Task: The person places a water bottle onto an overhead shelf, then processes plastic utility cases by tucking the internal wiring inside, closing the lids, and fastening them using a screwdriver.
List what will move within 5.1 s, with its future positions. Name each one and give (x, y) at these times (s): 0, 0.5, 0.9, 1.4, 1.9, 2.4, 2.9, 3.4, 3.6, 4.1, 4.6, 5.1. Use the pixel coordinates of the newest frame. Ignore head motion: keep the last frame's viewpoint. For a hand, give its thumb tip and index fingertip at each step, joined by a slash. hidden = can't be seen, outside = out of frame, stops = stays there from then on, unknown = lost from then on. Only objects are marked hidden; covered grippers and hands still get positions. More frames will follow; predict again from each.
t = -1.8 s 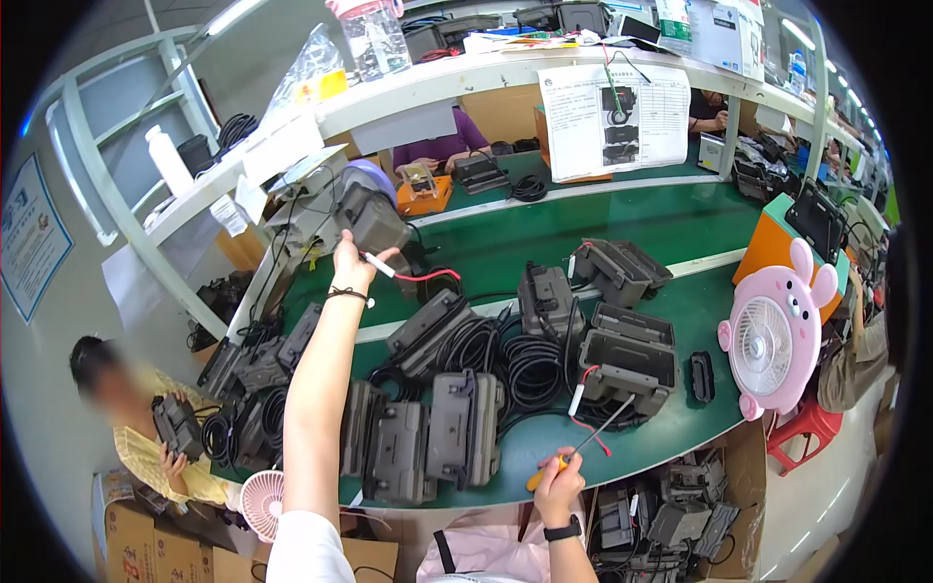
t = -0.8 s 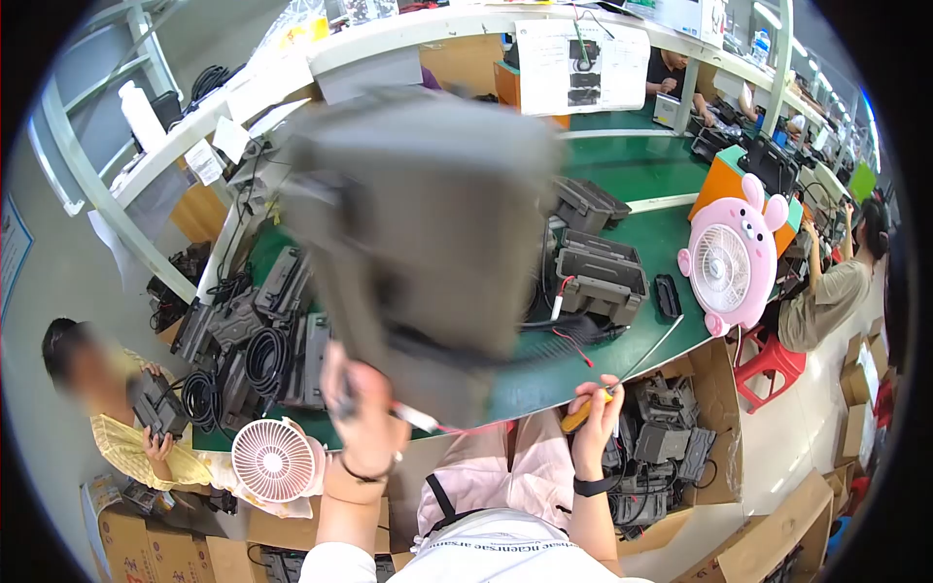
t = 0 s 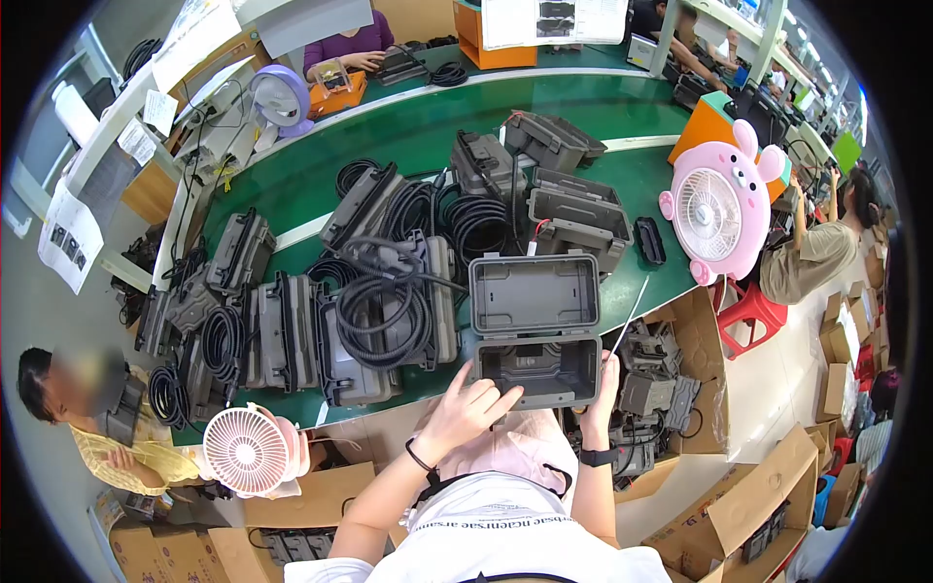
yellow-handled screwdriver: (609, 357) (602, 365) (607, 367) (603, 370) (604, 368) (603, 367) (610, 363) (612, 338) (611, 352) (616, 359) (606, 371) (606, 367)
gray utility case with cable: (535, 347) (532, 349) (533, 348) (529, 345) (531, 345) (529, 344) (530, 349) (530, 357) (526, 366) (528, 361) (531, 355) (530, 354)
left hand: (496, 407)/(519, 388) (481, 408)/(502, 380) (474, 441)/(478, 402) (521, 387)/(528, 357) (517, 385)/(518, 354) (483, 413)/(496, 386) (480, 396)/(488, 385) (475, 410)/(488, 396) (468, 414)/(487, 397) (470, 424)/(478, 421) (496, 394)/(489, 390) (511, 387)/(508, 376)
right hand: (608, 361)/(597, 356) (592, 365)/(592, 351) (593, 361)/(594, 351) (590, 361)/(590, 353) (590, 361)/(590, 352) (591, 360)/(590, 351) (606, 347)/(601, 343) (585, 331)/(604, 330) (579, 345)/(604, 345) (598, 372)/(597, 334) (578, 367)/(587, 352) (580, 361)/(587, 349)

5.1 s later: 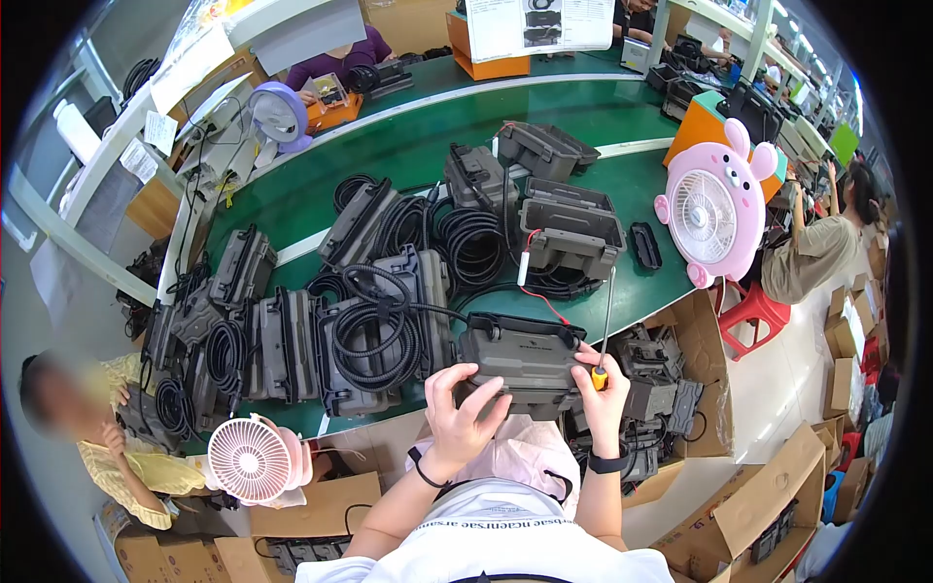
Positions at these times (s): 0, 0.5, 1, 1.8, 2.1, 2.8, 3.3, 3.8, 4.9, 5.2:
yellow-handled screwdriver: (599, 375) (598, 376) (601, 371) (603, 383) (603, 373) (579, 393) (569, 401) stops
gray utility case with cable: (522, 363) (524, 363) (523, 366) (525, 353) (524, 354) (531, 348) (528, 346) (528, 352) (533, 346) (533, 346)
left hand: (504, 396)/(499, 385) (506, 409)/(496, 375) (477, 410)/(498, 397) (476, 397)/(503, 383) (477, 398)/(503, 383) (481, 403)/(502, 393) (476, 402)/(487, 396) (393, 437)/(387, 433) (216, 490)/(217, 473) (211, 480)/(217, 465)
right hand: (573, 369)/(580, 357) (574, 367)/(580, 356) (578, 361)/(583, 353) (574, 381)/(589, 371) (582, 368)/(588, 354) (608, 364)/(590, 337) (580, 372)/(589, 341) (575, 378)/(590, 345) (589, 369)/(590, 341) (587, 369)/(593, 340)

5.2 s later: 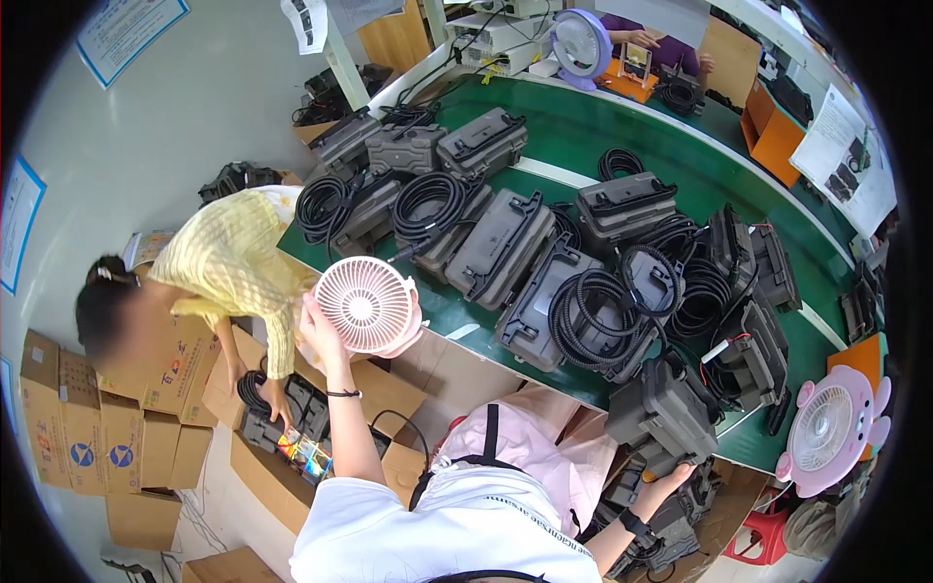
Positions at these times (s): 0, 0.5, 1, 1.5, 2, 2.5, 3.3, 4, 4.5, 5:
yellow-handled screwdriver: (649, 475) (650, 475) (650, 475) (649, 476) (650, 475) (648, 476) (645, 477) (699, 480) (701, 483) (693, 482)
gray utility case with cable: (663, 412) (663, 412) (663, 412) (664, 413) (665, 412) (665, 411) (661, 415) (687, 432) (684, 428) (672, 427)
left hand: (305, 297)/(320, 287) (306, 306)/(321, 289) (326, 325)/(340, 310) (350, 335)/(352, 324) (359, 349)/(360, 341) (464, 381)/(469, 376) (522, 395)/(531, 396) (671, 461)/(712, 440) (675, 460)/(712, 450) (677, 439)/(707, 426)
right hand: (685, 466)/(698, 447) (687, 466)/(697, 446) (688, 466)/(696, 446) (690, 465)/(696, 446) (689, 465)/(697, 447) (688, 466)/(697, 447) (675, 462)/(692, 447) (690, 470)/(716, 452) (686, 473)/(722, 455) (667, 476)/(710, 451)

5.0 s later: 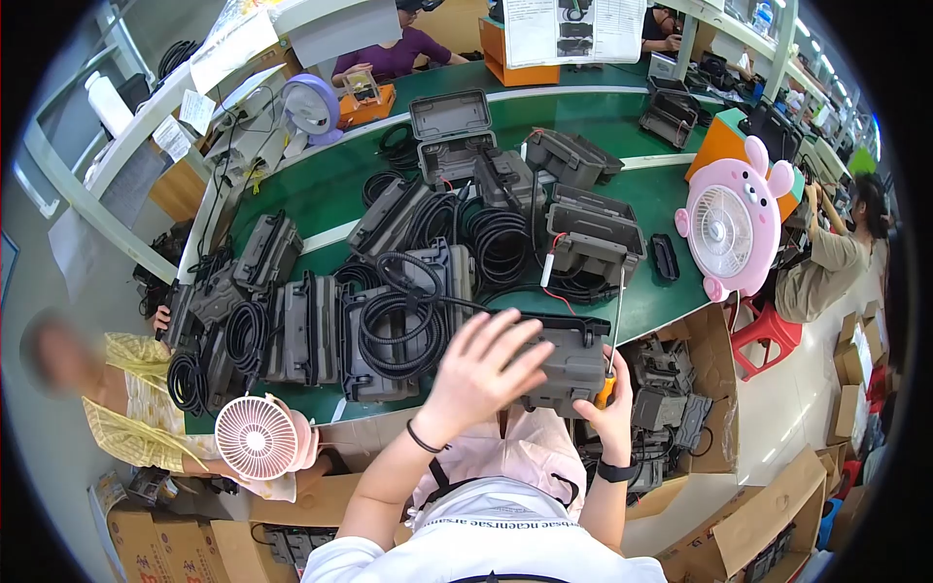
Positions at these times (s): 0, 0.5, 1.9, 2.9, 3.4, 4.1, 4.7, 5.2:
yellow-handled screwdriver: (608, 383) (617, 376) (607, 415) (583, 438) (606, 430) (584, 426) (604, 434) (610, 365)
gray utility case with cable: (545, 360) (549, 357) (550, 312) (545, 318) (549, 314) (555, 304) (549, 312) (548, 378)
left hand: (534, 373)/(546, 344) (536, 387)/(550, 334) (535, 339)/(517, 285) (526, 346)/(512, 291) (530, 339)/(516, 288) (522, 318)/(511, 278) (525, 331)/(515, 296) (520, 420)/(529, 411)
right hand: (573, 400)/(605, 347) (600, 374)/(614, 342) (605, 423)/(604, 402) (584, 439)/(577, 411) (598, 435)/(595, 404) (575, 431)/(577, 400) (595, 439)/(598, 413) (576, 435)/(604, 351)

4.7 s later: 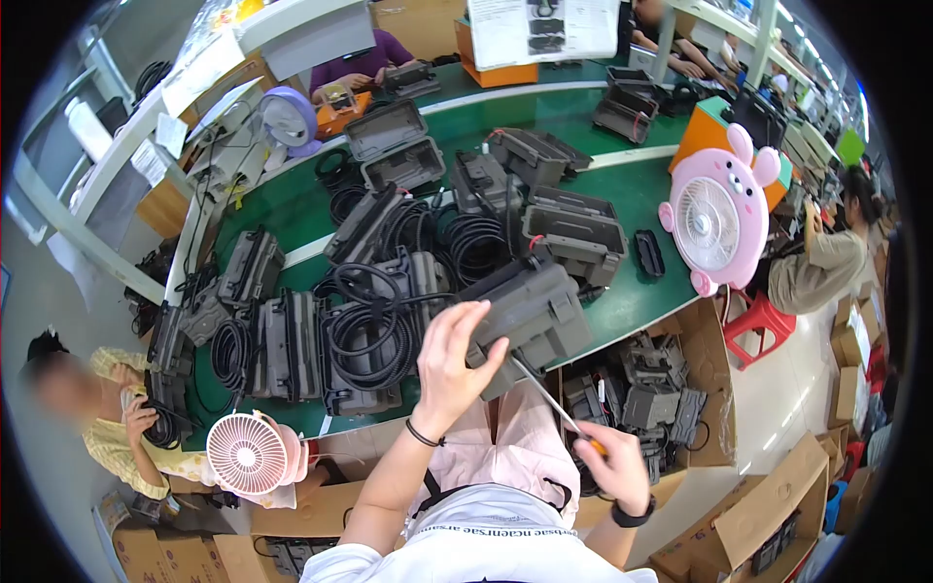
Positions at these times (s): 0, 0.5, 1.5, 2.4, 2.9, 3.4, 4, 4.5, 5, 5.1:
yellow-handled screwdriver: (588, 440) (592, 369) (591, 413) (604, 408) (589, 388) (594, 566) outside outside (625, 578) (637, 568)
gray utility case with cable: (522, 321) (530, 385) (519, 402) (529, 414) (169, 414) (147, 397) (174, 383) (177, 395) stops
left hand: (499, 340)/(484, 306) (500, 430)/(507, 421) (515, 448)/(541, 435) (464, 492)/(437, 444) (226, 471)/(165, 441) (175, 415)/(124, 403) (189, 396)/(149, 383) (193, 407)/(154, 404) (185, 417)/(149, 416) (174, 421)/(147, 421)
right hand: (578, 446)/(581, 420) (559, 442)/(586, 355) (530, 454)/(587, 381) (561, 463)/(614, 371) (613, 364)/(595, 384) outside outside outside outside outside

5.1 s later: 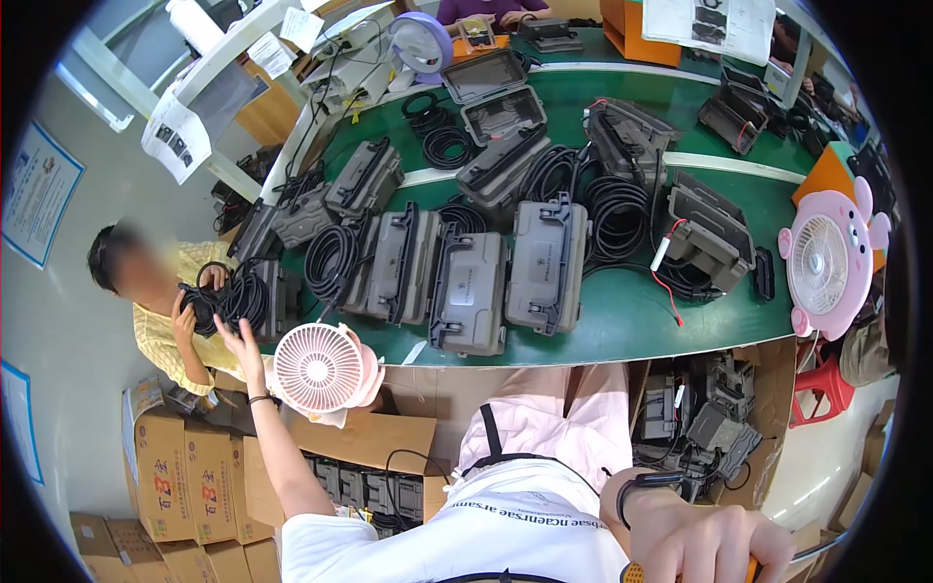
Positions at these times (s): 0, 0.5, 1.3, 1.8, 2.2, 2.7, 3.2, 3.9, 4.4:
yellow-handled screwdriver: (752, 568) (647, 337) (638, 332) (634, 333) (634, 335) (632, 334) (638, 332) (702, 392) (687, 380)
gray utility case with cable: (496, 96) (496, 96) (496, 96) (493, 92) (487, 95) (427, 40) outside (655, 325) (650, 318)
left hand: (243, 320)/(212, 316) (360, 173)/(351, 133) (473, 156)/(485, 137) (476, 145)/(481, 130) (475, 102)/(464, 99) (381, 80)/(401, 76) (328, 82)/(381, 37) (597, 407)/(611, 380) (587, 405)/(606, 389)
right hand: outside (664, 317)/(654, 321) (637, 320)/(633, 325) (633, 317)/(630, 321) (634, 320)/(632, 324) (638, 318)/(634, 321) (640, 317)/(636, 319) (718, 378)/(710, 372) (672, 369)/(687, 359)

